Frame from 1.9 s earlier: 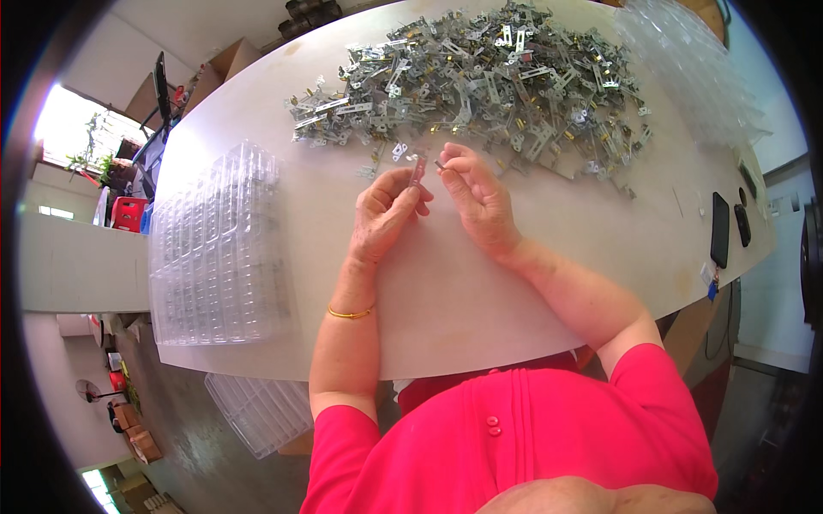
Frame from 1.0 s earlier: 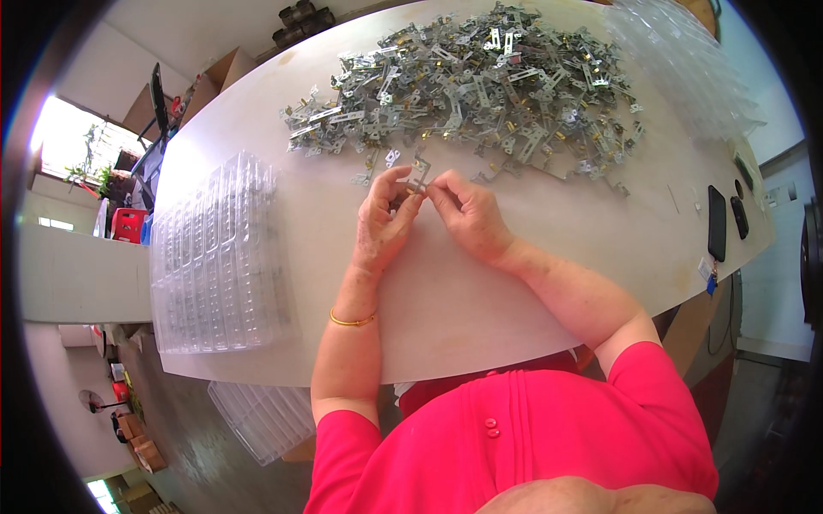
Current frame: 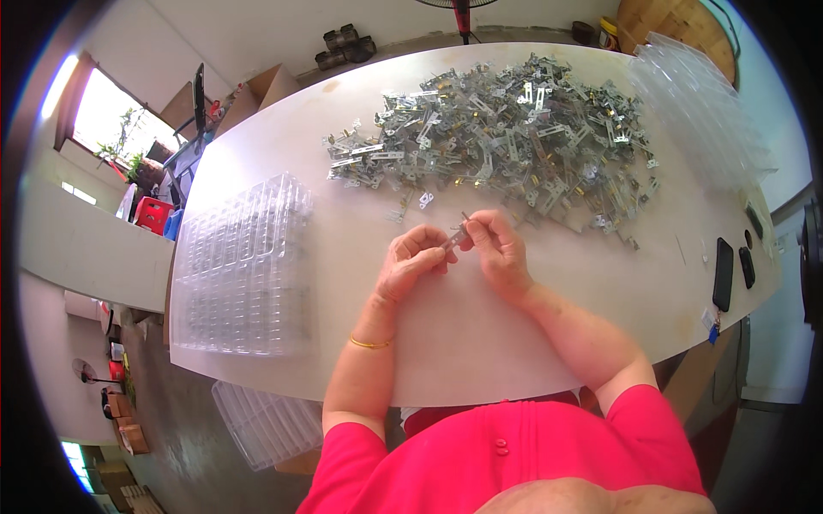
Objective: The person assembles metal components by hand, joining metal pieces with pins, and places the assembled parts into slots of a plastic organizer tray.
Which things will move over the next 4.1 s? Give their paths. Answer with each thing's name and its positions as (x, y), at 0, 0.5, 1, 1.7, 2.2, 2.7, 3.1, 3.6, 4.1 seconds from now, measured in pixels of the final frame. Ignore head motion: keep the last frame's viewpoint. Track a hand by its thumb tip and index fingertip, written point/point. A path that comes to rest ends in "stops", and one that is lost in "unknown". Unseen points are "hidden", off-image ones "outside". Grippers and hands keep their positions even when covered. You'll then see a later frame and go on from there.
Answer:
slotted metal bracket: (454, 239) (449, 242) (404, 228) (165, 290) (180, 298) (186, 302) (184, 309) (178, 330) hidden
thin metal pin: (465, 217) (471, 213) (466, 223) (456, 235) (462, 235) (462, 237) (452, 241) (443, 249) (437, 248)
left hand: (441, 251)/(447, 245) (455, 245)/(449, 231) (419, 216)/(412, 207) (163, 297)/(162, 300) (178, 303)/(176, 308) (184, 306)/(181, 308) (163, 289)/(163, 289) (323, 212)/(316, 202) (368, 166)/(368, 163)
right hand: (470, 227)/(467, 225) (477, 222)/(474, 223) (469, 234)/(468, 231) (462, 241)/(461, 243) (467, 241)/(466, 243) (467, 243)/(465, 244) (460, 245)/(460, 245) (453, 255)/(456, 254) (449, 254)/(451, 255)

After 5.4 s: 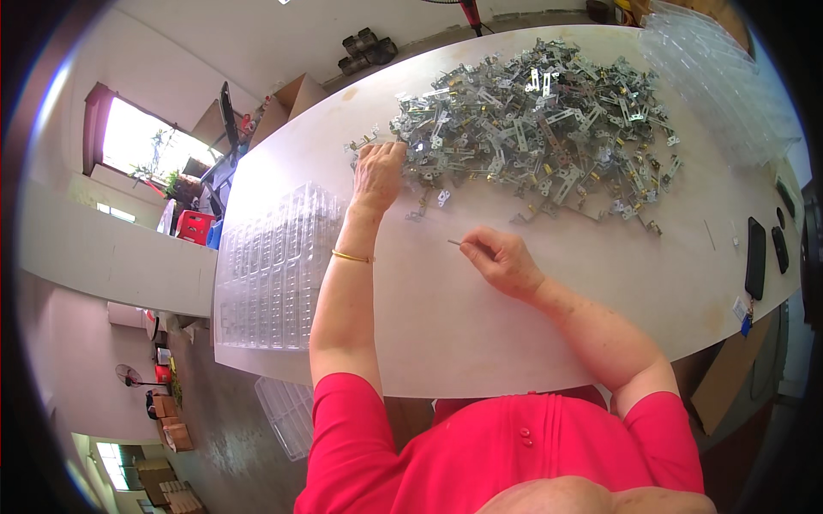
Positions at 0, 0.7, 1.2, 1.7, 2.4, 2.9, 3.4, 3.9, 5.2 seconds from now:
thin metal pin: (455, 243) (480, 209) (478, 217) (474, 220) (488, 211) (478, 218) (477, 221) (480, 219) (499, 213)
slotted metal bracket: hidden (455, 204) (465, 216) (465, 219) (479, 228) (461, 218) (463, 221) (474, 231) (467, 218)
left hand: (396, 158)/(404, 152) (450, 191)/(463, 203) (456, 213)/(465, 218) (458, 221)/(460, 217) (475, 230)/(478, 225) (452, 215)/(466, 219) (455, 221)/(461, 218) (466, 231)/(464, 226) (451, 224)/(465, 201)
right hand: (466, 249)/(469, 249) (485, 220)/(484, 223) (483, 224)/(484, 228) (482, 227)/(485, 221) (491, 222)/(493, 222) (485, 229)/(489, 230) (483, 228)/(486, 229) (490, 225)/(482, 229) (509, 207)/(504, 209)

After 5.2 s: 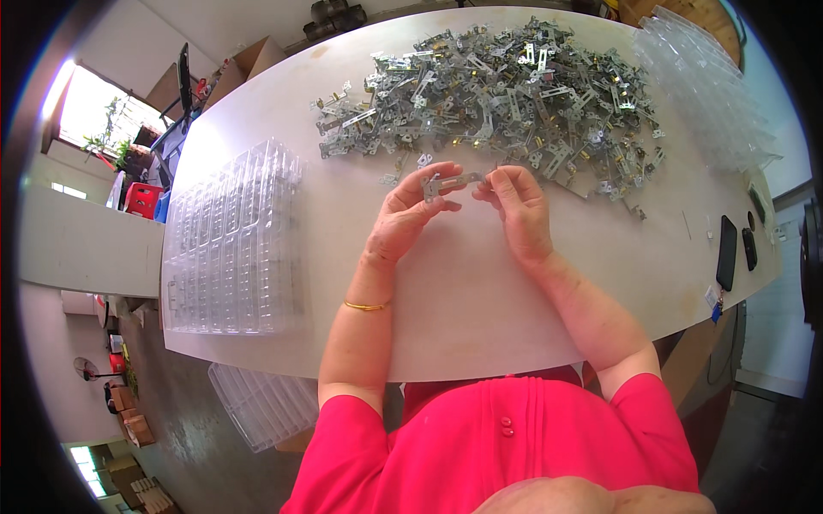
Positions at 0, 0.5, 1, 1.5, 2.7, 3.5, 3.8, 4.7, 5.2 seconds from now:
thin metal pin: (485, 181) (466, 185) (458, 190) (456, 191) (459, 188) (467, 184) (460, 188) (468, 180) (465, 181)
slotted metal bracket: (450, 184) (431, 189) (440, 191) (450, 197) (435, 194) (456, 207) (446, 205) (454, 175) (454, 177)
left hand: (433, 189)/(447, 166) (424, 179)/(435, 192) (440, 188)/(440, 203) (457, 203)/(448, 210) (435, 188)/(433, 206) (464, 217)/(450, 220) (458, 209)/(447, 208) (448, 194)/(450, 184) (449, 197)/(446, 181)
right hand: (497, 175)/(490, 177) (469, 197)/(469, 199) (465, 200)/(468, 198) (466, 201)/(466, 197) (467, 196)/(469, 195) (473, 192)/(472, 190) (469, 194)/(468, 195) (477, 192)/(476, 187) (474, 194)/(475, 191)

